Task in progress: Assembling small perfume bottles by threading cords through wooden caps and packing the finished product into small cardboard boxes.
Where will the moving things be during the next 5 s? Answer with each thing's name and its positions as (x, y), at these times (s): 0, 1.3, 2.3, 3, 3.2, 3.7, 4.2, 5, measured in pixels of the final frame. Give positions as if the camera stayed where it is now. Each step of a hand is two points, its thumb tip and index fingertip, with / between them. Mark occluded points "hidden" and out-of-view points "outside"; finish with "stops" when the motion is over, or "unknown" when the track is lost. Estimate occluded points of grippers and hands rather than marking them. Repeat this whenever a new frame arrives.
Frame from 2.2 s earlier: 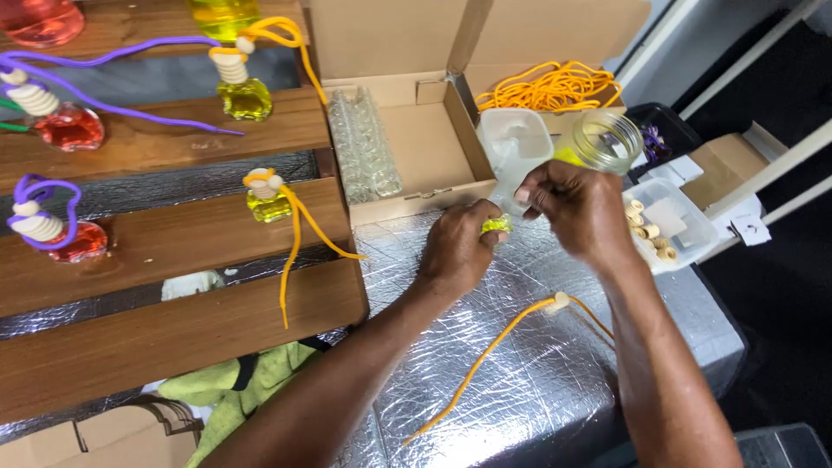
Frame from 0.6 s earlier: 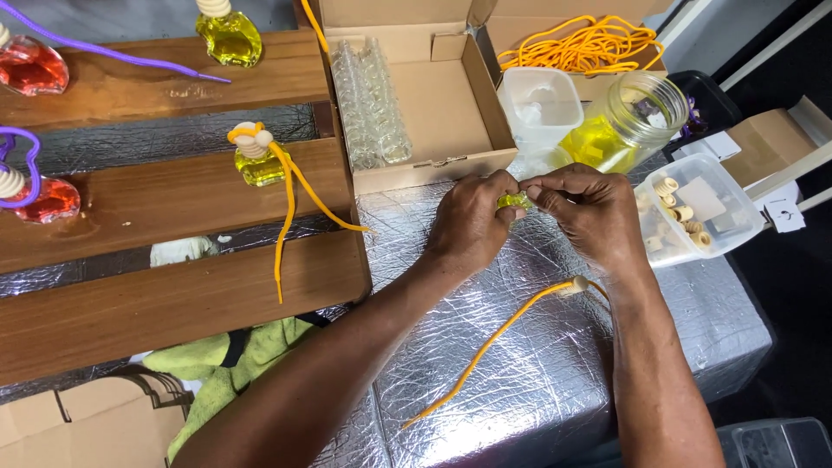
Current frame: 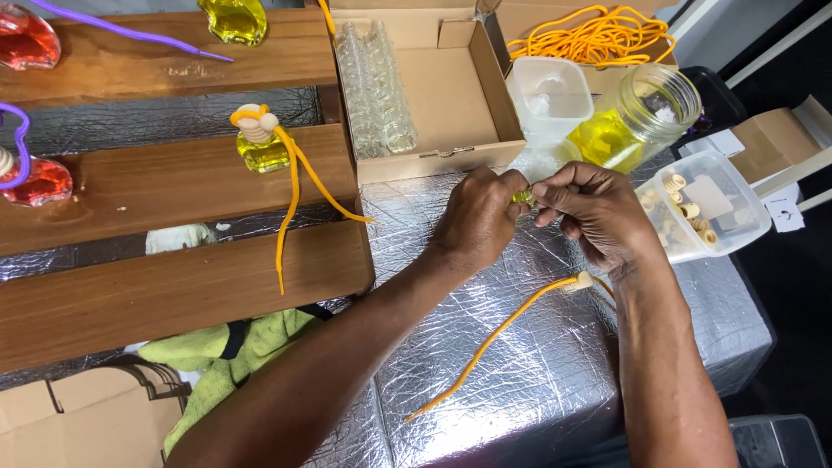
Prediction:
small glass bottle of yellow perfume: (523, 198) (543, 194) (516, 195) (541, 196) stops
wooden bottle cap: (578, 281) (587, 187) (577, 178) (545, 172) (538, 159) (588, 158) (555, 118) (549, 107)
orange cord: (494, 335) (525, 260) (508, 241) (490, 249) (475, 236) (577, 200) (557, 187) (552, 182)
left hand: (517, 211)/(523, 192) (530, 204)/(552, 177) (476, 203)/(493, 184) (547, 172)/(550, 160) (535, 159)/(543, 145) (582, 163)/(594, 142) (561, 120)/(561, 97) (559, 111)/(558, 89)
right hand: (538, 187)/(542, 188) (582, 197)/(575, 173) (572, 180)/(576, 151) (594, 176)/(589, 172) (589, 179)/(584, 175) (575, 206)/(533, 187) (548, 212)/(503, 210) (541, 214)/(504, 215)

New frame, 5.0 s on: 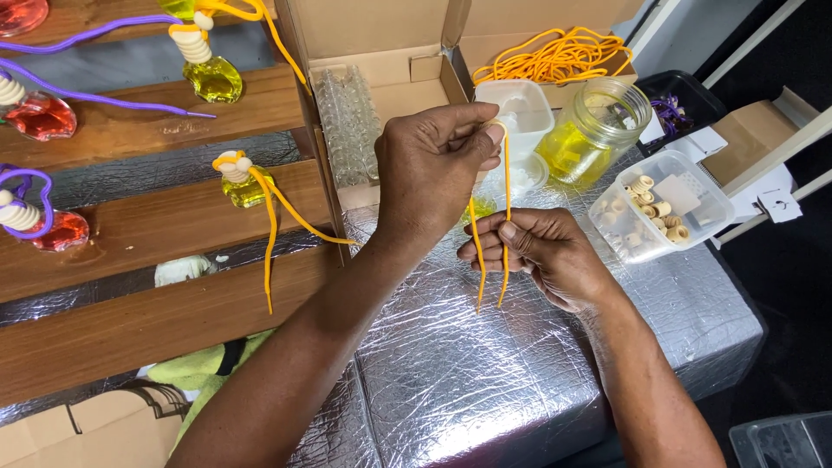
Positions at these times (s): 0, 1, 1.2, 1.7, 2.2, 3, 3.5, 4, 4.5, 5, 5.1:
small glass bottle of yellow perfume: (480, 209) (480, 209) (480, 209) (480, 209) (480, 209) (480, 209) (480, 209) (490, 206) (494, 209) (498, 220) (500, 221)
wooden bottle cap: (495, 129) (521, 187) (521, 185) (531, 172) (487, 125) (472, 112) (512, 162) (532, 196) (513, 203) (520, 213) (520, 215)
orange cord: (507, 195) (524, 256) (526, 251) (500, 241) (494, 212) (494, 204) (495, 233) (499, 260) (498, 269) (502, 280) (503, 282)
left hand: (494, 133)/(494, 114) (511, 189)/(521, 179) (511, 187)/(524, 178) (519, 170)/(530, 154) (489, 120)/(487, 104) (467, 112)/(474, 96) (503, 163)/(518, 150) (478, 195)/(486, 190) (485, 221)/(490, 202) (501, 227)/(506, 210) (500, 227)/(507, 211)
right hand: (502, 224)/(470, 229) (534, 191)/(530, 196) (533, 189)/(526, 194) (499, 219)/(470, 228) (481, 250)/(468, 272) (494, 253)/(485, 285) (547, 201)/(536, 202) (524, 199)/(522, 179) (514, 204)/(503, 188) (515, 207)/(507, 198) (516, 210)/(508, 199)

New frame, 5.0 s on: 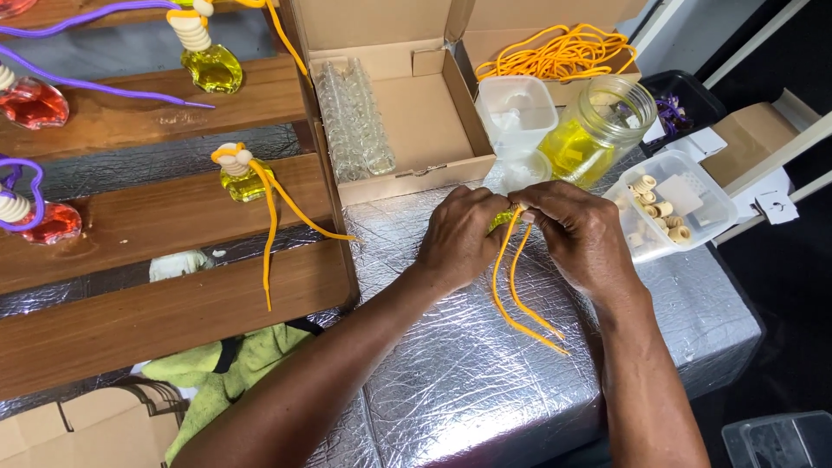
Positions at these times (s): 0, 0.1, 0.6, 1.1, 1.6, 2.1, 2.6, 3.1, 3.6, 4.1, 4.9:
small glass bottle of yellow perfume: (502, 218) (503, 219) (497, 224) (495, 221) (497, 219) (496, 218) (495, 218) (500, 207) (483, 198) (506, 216) (490, 197)
wooden bottle cap: (524, 212) (524, 214) (520, 210) (522, 212) (522, 209) (520, 212) (521, 210) (524, 198) (501, 184) (530, 216) (512, 185)
orange cord: (504, 279) (505, 282) (508, 281) (508, 276) (505, 266) (502, 261) (501, 257) (505, 242) (499, 223) (555, 196) (513, 235)
left hand: (503, 226)/(508, 209) (502, 226)/(509, 209) (508, 229)/(510, 211) (506, 234)/(509, 212) (509, 231)/(509, 212) (504, 229)/(507, 211) (503, 229)/(508, 210) (515, 220)/(516, 200) (499, 205)/(494, 187) (508, 222)/(521, 205) (505, 204)/(503, 190)
right hand: (519, 206)/(511, 196) (520, 209)/(512, 197) (508, 212)/(515, 186) (526, 216)/(527, 208) (522, 211)/(523, 189) (518, 212)/(512, 194) (522, 213)/(520, 200) (510, 235)/(517, 173) (484, 241)/(496, 241) (576, 180)/(570, 202) (528, 208)/(528, 177)

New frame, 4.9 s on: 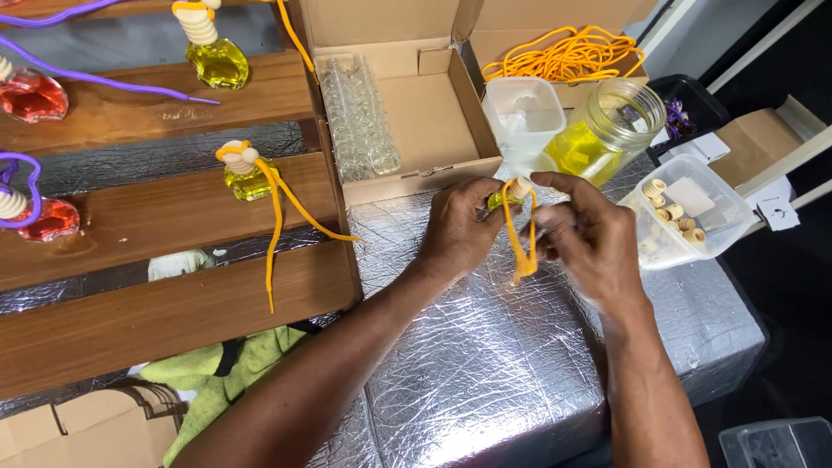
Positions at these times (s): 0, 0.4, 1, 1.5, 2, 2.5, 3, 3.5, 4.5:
small glass bottle of yellow perfume: (498, 199) (508, 210) (506, 214) (507, 214) (505, 211) (500, 211) (518, 228) (513, 215) (508, 205)
wooden bottle cap: (520, 187) (529, 207) (531, 214) (533, 214) (533, 205) (526, 198) (542, 231) (532, 215) (530, 196)
orange cord: (520, 238) (516, 250) (511, 245) (513, 245) (514, 233) (523, 216) (553, 195) (560, 192) (537, 232)
left hand: (513, 206)/(510, 192) (511, 219)/(523, 201) (511, 220)/(523, 200) (518, 224)/(529, 206) (513, 220)/(524, 204) (516, 212)/(515, 201) (525, 232)/(535, 218) (508, 220)/(525, 208) (508, 201)/(526, 188)
right hand: (537, 210)/(537, 180) (529, 207)/(522, 195) (530, 213)/(529, 204) (532, 214)/(534, 208) (527, 219)/(531, 178) (527, 237)/(539, 178) (573, 183)/(568, 185) (574, 199)/(563, 195) (547, 198)/(548, 190)

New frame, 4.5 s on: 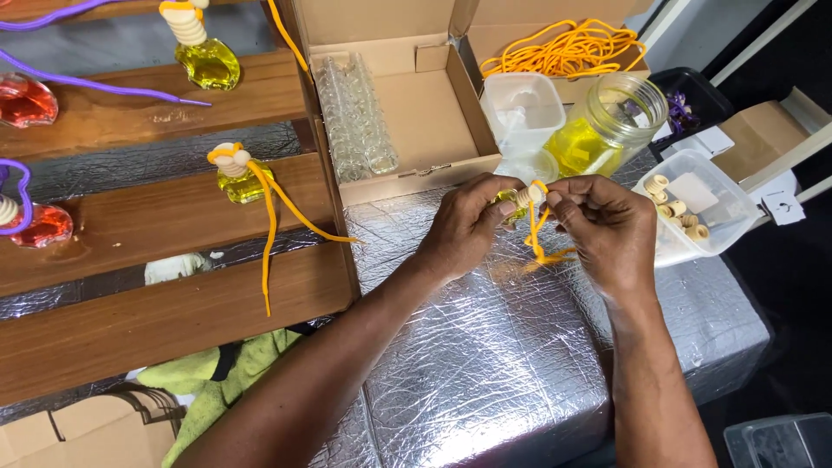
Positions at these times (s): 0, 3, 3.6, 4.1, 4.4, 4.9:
small glass bottle of yellow perfume: (508, 204) (501, 219) (508, 235) (482, 219) (480, 218) (477, 215)
wooden bottle cap: (530, 195) (521, 212) (525, 232) hidden hidden hidden
orange cord: (538, 231) (548, 251) (550, 258) (546, 234) (554, 252) (566, 241)
left hand: (508, 200)/(526, 187) (508, 231)/(519, 209) (519, 255)/(526, 238) (463, 228)/(469, 208) (524, 256)/(551, 199) (547, 248)/(562, 234)
right hand: (548, 196)/(549, 188) outside (562, 286)/(557, 285) (612, 265)/(598, 275) (577, 258)/(562, 265) (607, 254)/(596, 245)

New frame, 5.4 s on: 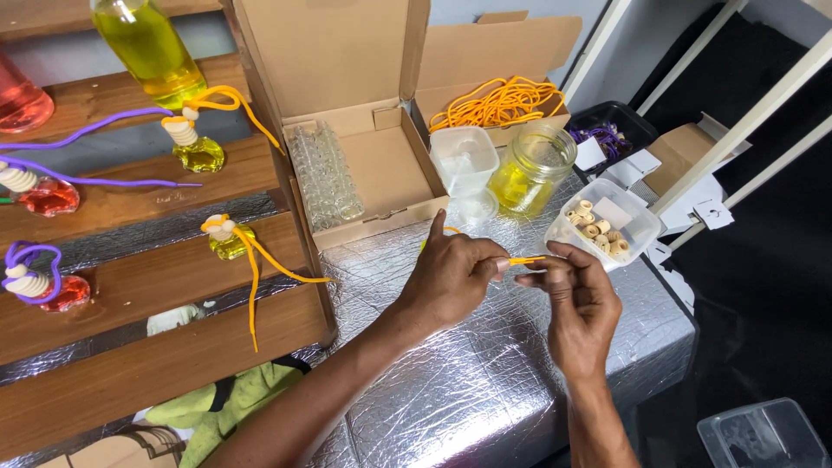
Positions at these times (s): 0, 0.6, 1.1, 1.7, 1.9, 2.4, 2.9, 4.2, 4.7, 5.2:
orange cord: (517, 261) (518, 264) (514, 265) (512, 253) (512, 252) (510, 249) (511, 252) (499, 239) (503, 243) (477, 247)
left hand: (507, 261)/(509, 269) (507, 263)/(512, 272) (500, 269)/(499, 279) (498, 259)/(497, 264) (496, 257)/(497, 262) (494, 255)/(495, 260) (495, 257)/(495, 263) (486, 247)/(493, 253) (485, 279)/(495, 281) (460, 295)/(478, 289)
right hand: (553, 267)/(550, 243) (531, 265)/(557, 239) (584, 242)/(588, 235) (571, 228)/(563, 220) (584, 231)/(580, 220) (569, 226)/(562, 221) (565, 223)/(565, 222) (501, 245)/(498, 233) (527, 226)/(521, 224) (503, 239)/(505, 223)

